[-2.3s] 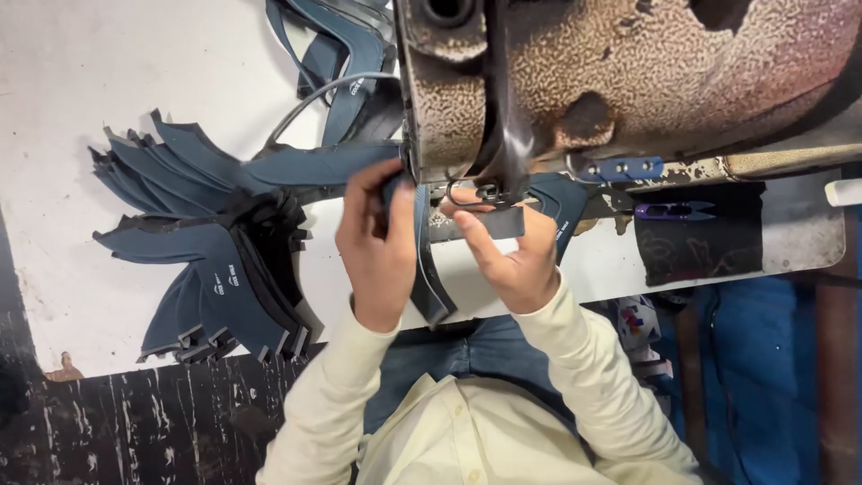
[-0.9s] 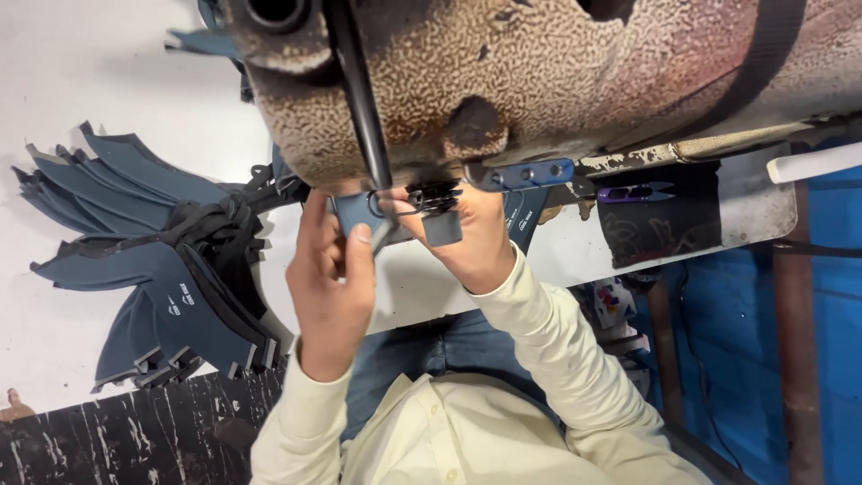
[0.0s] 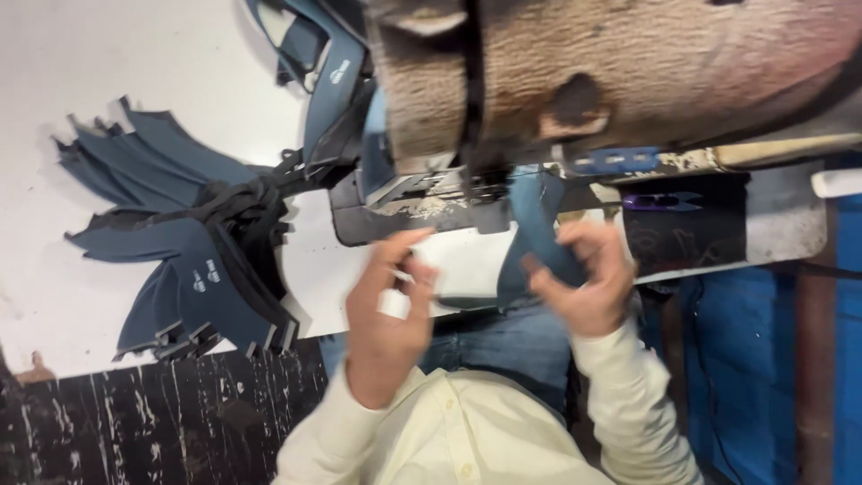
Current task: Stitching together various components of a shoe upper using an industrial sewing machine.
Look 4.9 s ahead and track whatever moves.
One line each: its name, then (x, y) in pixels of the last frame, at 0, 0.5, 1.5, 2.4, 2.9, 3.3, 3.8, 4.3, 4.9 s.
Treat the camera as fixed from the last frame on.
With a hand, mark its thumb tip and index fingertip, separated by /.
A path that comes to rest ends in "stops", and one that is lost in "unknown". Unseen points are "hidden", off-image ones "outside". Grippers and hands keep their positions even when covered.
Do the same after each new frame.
blue shoe upper: (536, 242) (433, 272) (434, 250) (402, 198) (357, 151) (346, 115) (338, 106) (370, 168) (355, 163)
left hand: (428, 264)/(418, 229) (409, 239)/(384, 189) (411, 217)/(376, 161) (387, 191)/(368, 123) (388, 139)/(354, 74) (391, 173)/(388, 140) (386, 151)/(387, 126) (398, 186)/(399, 143) (393, 172)/(403, 134)
right hand: (529, 268)/(565, 238) (436, 224)/(431, 200) (431, 201)/(431, 181) (431, 199)/(430, 181) (429, 194)/(429, 182) (566, 180)/(567, 178) (841, 224)/(816, 237) (827, 234)/outside (768, 268)/(798, 223)

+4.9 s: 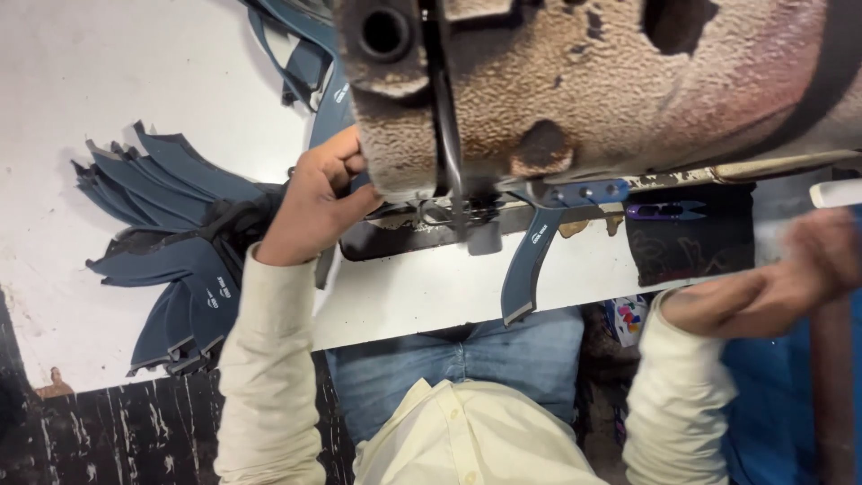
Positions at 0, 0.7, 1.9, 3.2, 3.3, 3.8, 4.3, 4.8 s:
blue shoe upper: (356, 175) (384, 194) (392, 219) (365, 139) (365, 139) hidden hidden hidden
blue shoe upper: (536, 240) (536, 240) (520, 285) (408, 284) (408, 276) (395, 262) (384, 225) (359, 162)
left hand: (393, 183)/(402, 147) (398, 212)/(388, 182) (398, 244)/(361, 183) (402, 236)/(376, 187) (397, 221)/(374, 174) (405, 283)/(376, 232) (382, 224)/(366, 164) (374, 167)/(353, 115)
right hand: (760, 268)/(789, 224) (427, 219)/(422, 199) (484, 210)/(497, 181) (425, 226)/(421, 203) (422, 220)/(419, 196) (425, 222)/(422, 203) (425, 220)/(422, 198) (435, 214)/(446, 201)

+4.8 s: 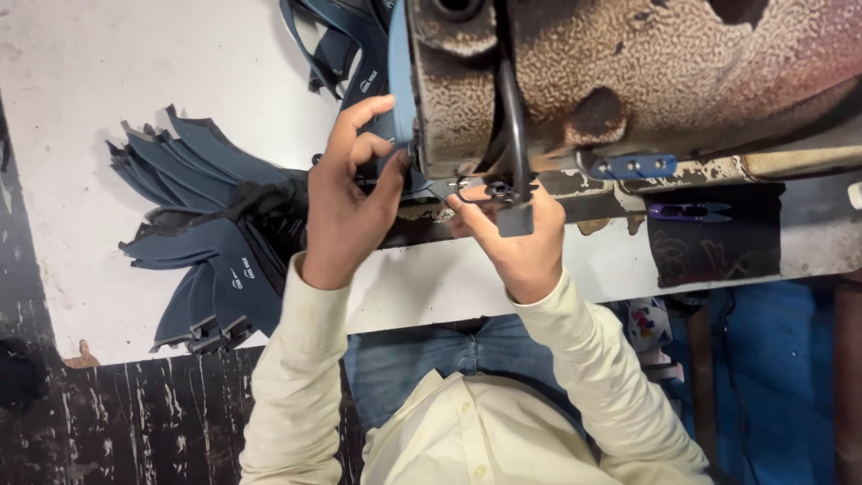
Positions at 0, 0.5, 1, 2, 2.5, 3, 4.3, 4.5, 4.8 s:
blue shoe upper: (401, 141) (388, 157) (378, 140) (391, 129) (402, 180) (413, 179) (414, 153) stops
loose pile of blue shoe uppers: (350, 54) (350, 54) (350, 54) (350, 54) (350, 54) (350, 54) (350, 59) (353, 21) hidden
left hand: (404, 153)/(388, 100) (416, 183)/(418, 157) (409, 169)/(414, 146) (408, 174)/(419, 143) (420, 200)/(411, 170) (431, 231)/(394, 183) (385, 144)/(395, 123) (415, 32)/(395, 4) (401, 120)/(391, 81)
right hand: (461, 204)/(473, 192) (607, 203)/(609, 182) outside (694, 306)/(740, 252) (454, 215)/(454, 187) (448, 212)/(446, 192) (540, 253)/(538, 259) (542, 265)/(554, 285) (545, 260)/(551, 277)

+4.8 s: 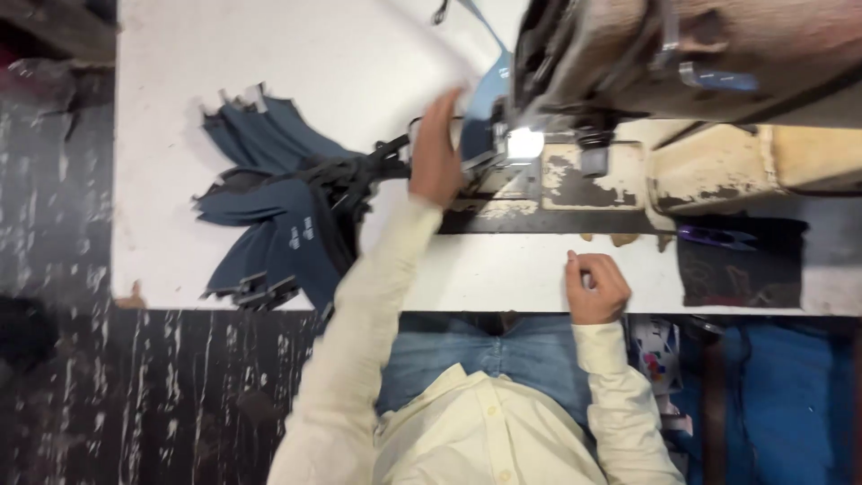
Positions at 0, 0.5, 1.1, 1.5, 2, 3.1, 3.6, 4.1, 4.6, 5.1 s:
small stack of blue shoe uppers: (296, 210) (292, 221) (259, 224) (214, 222) (386, 281) (354, 315) (428, 297) (342, 194) (359, 197) (329, 184)
large stack of blue shoe uppers: (285, 159) (285, 159) (285, 159) (285, 159) (285, 159) (285, 159) (285, 159) (285, 159) (285, 159) (263, 187)
left hand: (461, 116)/(455, 85) (349, 240)/(293, 241) (298, 254)/(254, 248) (257, 269)/(222, 245) (394, 341)/(370, 298) (346, 350)/(336, 315) (430, 355)/(408, 297) (368, 230)/(314, 194) (349, 243)/(344, 227) (357, 219)/(325, 194)
right hand: (572, 254)/(576, 270) (565, 261)/(566, 258) (561, 256)/(562, 260) (570, 260)/(567, 262) (430, 288)/(415, 269) (413, 324)/(399, 309) (441, 293)/(420, 292) (444, 237)/(439, 210) (482, 271)/(477, 263) (483, 275)/(476, 269)

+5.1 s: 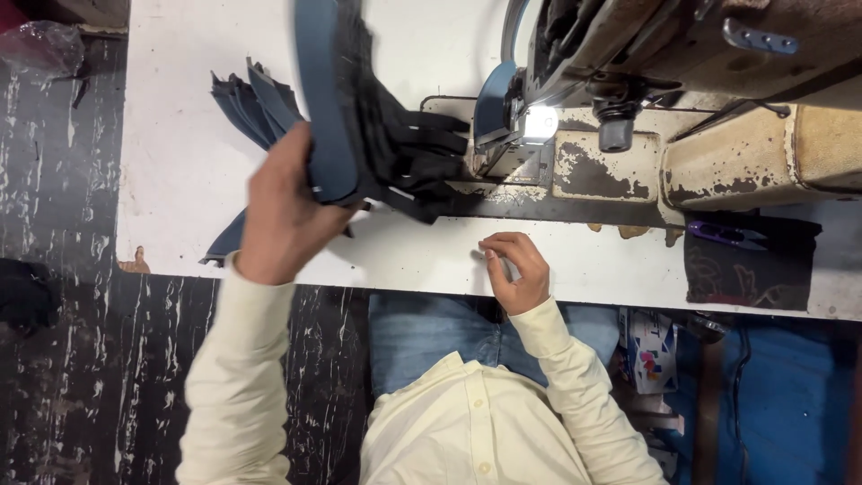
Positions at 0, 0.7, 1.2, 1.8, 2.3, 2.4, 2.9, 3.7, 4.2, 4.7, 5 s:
small stack of blue shoe uppers: (343, 135) (284, 188) (321, 274) (638, 227) (634, 202) (641, 203) (625, 188) hidden hidden hidden hidden
large stack of blue shoe uppers: (276, 135) (290, 202) (331, 283) (644, 237) (640, 212) (648, 214) (629, 203) (649, 200) stops
blue shoe upper: hidden hidden hidden hidden hidden hidden hidden (519, 250) (517, 203) (514, 192) (502, 180)
left hand: (369, 176)/(339, 145) (325, 247)/(288, 231) (370, 318)/(339, 295) (618, 293)/(616, 240) (621, 283)/(602, 223) (623, 281)/(608, 221) (611, 282)/(591, 230) (501, 227)/(489, 172) (497, 156)/(488, 108) (499, 168)/(475, 109) (497, 216)/(477, 151)
right hand: (491, 252)/(485, 245) (501, 256)/(495, 247) (508, 295)/(491, 279) (725, 271)/(681, 229) (630, 219)/(683, 176) (646, 223)/(731, 179) (606, 197)/(622, 154) (556, 246)/(545, 217) (520, 152)/(521, 133) (520, 144)/(523, 127) (519, 144)/(521, 130)

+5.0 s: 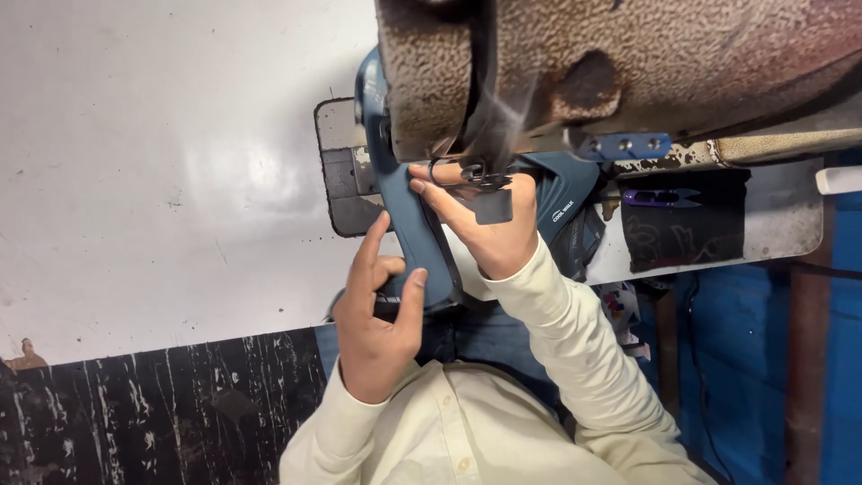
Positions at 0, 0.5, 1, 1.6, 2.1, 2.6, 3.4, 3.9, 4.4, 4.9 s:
blue shoe upper: (415, 236) (399, 209) (390, 175) (326, 80) (307, 75) (355, 111) (359, 131) (396, 194) (406, 213) (396, 185)
blue shoe upper: (563, 193) (563, 193) (563, 193) (563, 193) (563, 193) (563, 193) (563, 193) (563, 193) (563, 193) (546, 236)
left hand: (419, 274)/(378, 211) (384, 213)/(360, 153) (376, 154)/(357, 84) (399, 163)/(393, 121) (386, 159)/(377, 122) (388, 166)/(388, 128) (392, 158)/(390, 148) (391, 187)/(381, 156) (422, 262)/(375, 210) (394, 207)/(363, 152)
right hand: (426, 191)/(426, 172) (425, 185)/(425, 169) (422, 181)/(425, 169) (493, 186)/(497, 177) unknown

